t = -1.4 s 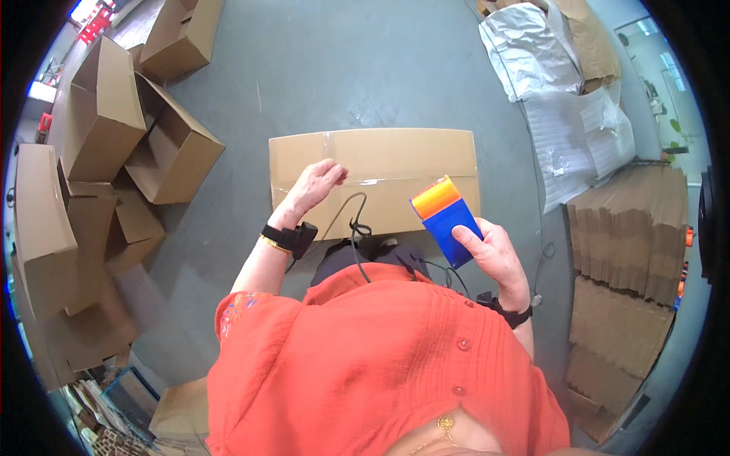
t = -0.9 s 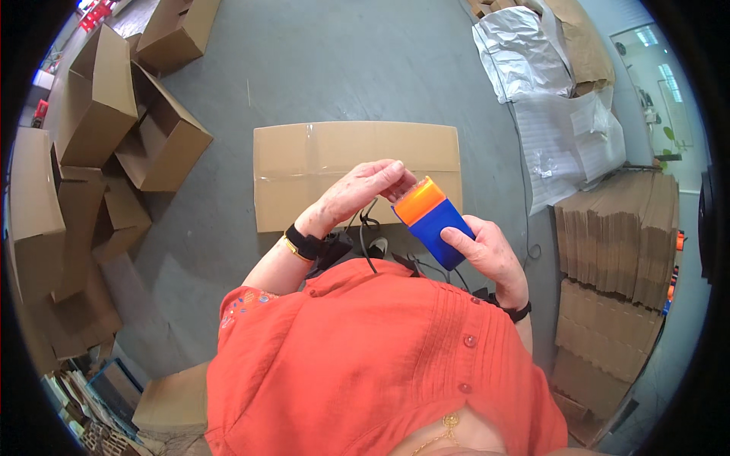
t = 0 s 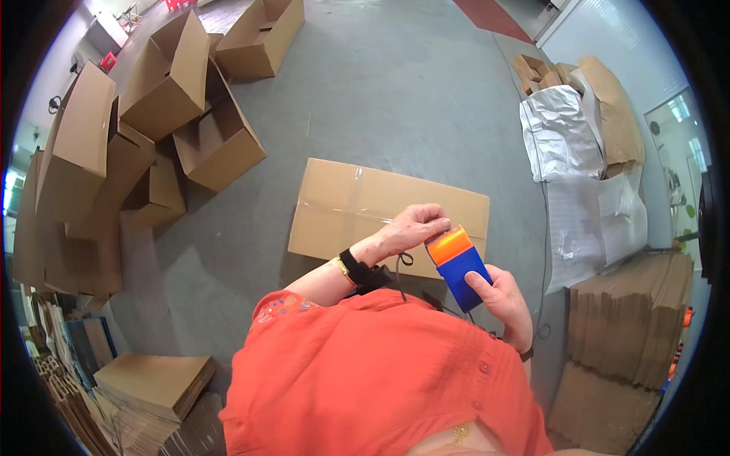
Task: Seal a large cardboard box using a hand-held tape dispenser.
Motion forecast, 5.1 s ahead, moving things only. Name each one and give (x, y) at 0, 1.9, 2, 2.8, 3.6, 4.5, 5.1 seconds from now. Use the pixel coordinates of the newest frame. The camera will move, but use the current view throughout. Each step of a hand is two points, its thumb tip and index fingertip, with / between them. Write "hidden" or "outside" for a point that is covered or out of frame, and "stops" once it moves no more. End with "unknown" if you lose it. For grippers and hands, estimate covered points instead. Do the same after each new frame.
blue and orange tape dispenser: (460, 267) (472, 335) (473, 335) (472, 318) (478, 294) (451, 298) (443, 286)
left hand: (448, 221)/(447, 231) (473, 296)/(465, 299) (473, 296)/(465, 299) (469, 277)/(465, 281) (478, 219)/(474, 225) (455, 161)/(448, 165) (445, 164)/(437, 167)
right hand: (469, 272)/(464, 280) (477, 346)/(473, 342) (478, 346)/(473, 342) (479, 327)/(469, 327) (486, 296)/(476, 310) (458, 300)/(449, 315) (453, 285)/(443, 299)

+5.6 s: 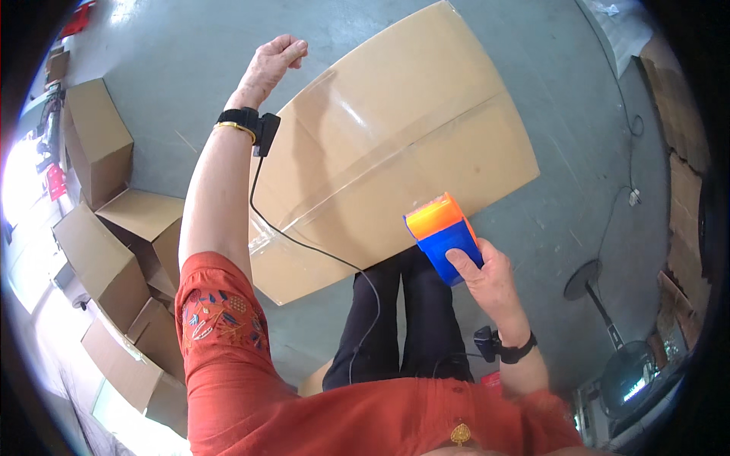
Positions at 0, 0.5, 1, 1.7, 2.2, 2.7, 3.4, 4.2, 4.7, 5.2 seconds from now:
blue and orange tape dispenser: (444, 237) (434, 224) (432, 222) (429, 218) (428, 215) (428, 204) (439, 207) (466, 273) (465, 266) (466, 259)
left hand: (307, 42)/(304, 54) (323, 41)/(318, 52) (324, 42)/(319, 53) (337, 52)/(331, 61) (320, 49)/(304, 46) (338, 56)/(337, 50) (345, 60)/(343, 52) (335, 47)/(332, 49) (341, 46)/(335, 49) (455, 187)/(474, 164)
right hand: (451, 251)/(460, 249) (443, 234)/(447, 237) (440, 231)/(445, 232) (438, 225)/(443, 228) (437, 220)/(444, 226) (434, 209)/(444, 220) (443, 211)/(451, 224) (472, 277)/(475, 288) (470, 270)/(473, 277) (471, 265)/(470, 263)

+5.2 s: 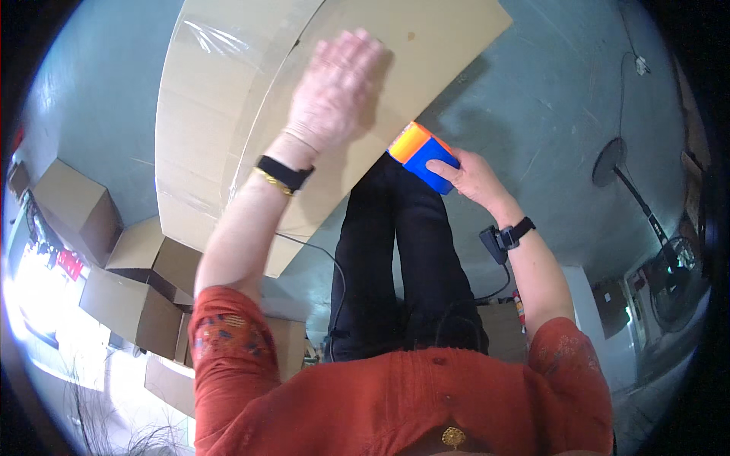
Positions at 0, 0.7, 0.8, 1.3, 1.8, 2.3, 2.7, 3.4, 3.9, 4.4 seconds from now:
blue and orange tape dispenser: (424, 156) (415, 156) (420, 157) (425, 165) (424, 158) (416, 152) (408, 147) (399, 143) (417, 189) (424, 197)
left hand: (359, 76)/(367, 37) (396, 87)/(389, 45) (395, 87)/(388, 45) (386, 88)/(380, 47) unknown
right hand: (430, 163)/(436, 160) (426, 165)/(429, 155) (432, 165)/(431, 156) (435, 172)/(440, 166) (435, 169)/(437, 162) (424, 158)/(432, 159) (403, 144)/(420, 151) (403, 128)/(403, 130) (409, 180)/(425, 185) (417, 192)/(437, 200)

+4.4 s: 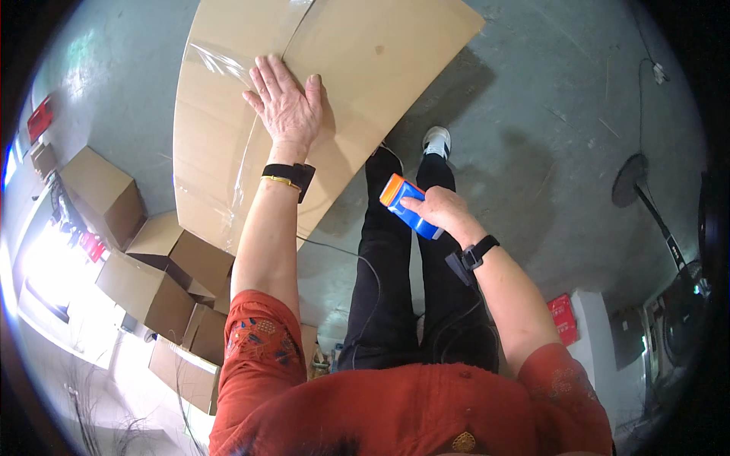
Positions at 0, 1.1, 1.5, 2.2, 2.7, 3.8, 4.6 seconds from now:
blue and orange tape dispenser: (411, 206) (446, 216) (434, 216) (438, 215) (451, 209) (423, 198) (603, 179)
left hand: (314, 77)/(272, 54) (266, 75)/(230, 67) (255, 64)/(222, 52) (311, 75)/(282, 47) (285, 170)/(248, 169) (299, 264)/(304, 258) (357, 301)/(364, 295)
right hand: (402, 201)/(426, 210) (443, 213)/(471, 221) (432, 214)/(461, 221) (437, 217)/(462, 221) (447, 210)/(477, 208) (411, 207)/(465, 204) (600, 181)/(597, 178)

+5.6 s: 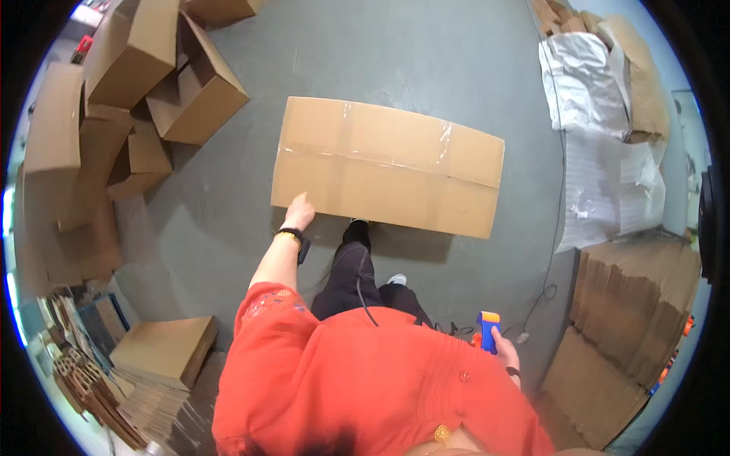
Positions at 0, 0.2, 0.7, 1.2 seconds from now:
blue and orange tape dispenser: (488, 332) (474, 331) (462, 325) (468, 316)
left hand: (310, 208)/(309, 201) (326, 156)/(325, 143) (333, 133)/(337, 113) (434, 158)/(437, 137)
right hand: (497, 329)/(486, 340) (483, 323)/(470, 336) (468, 318)/(463, 336) (475, 311)/(468, 327)

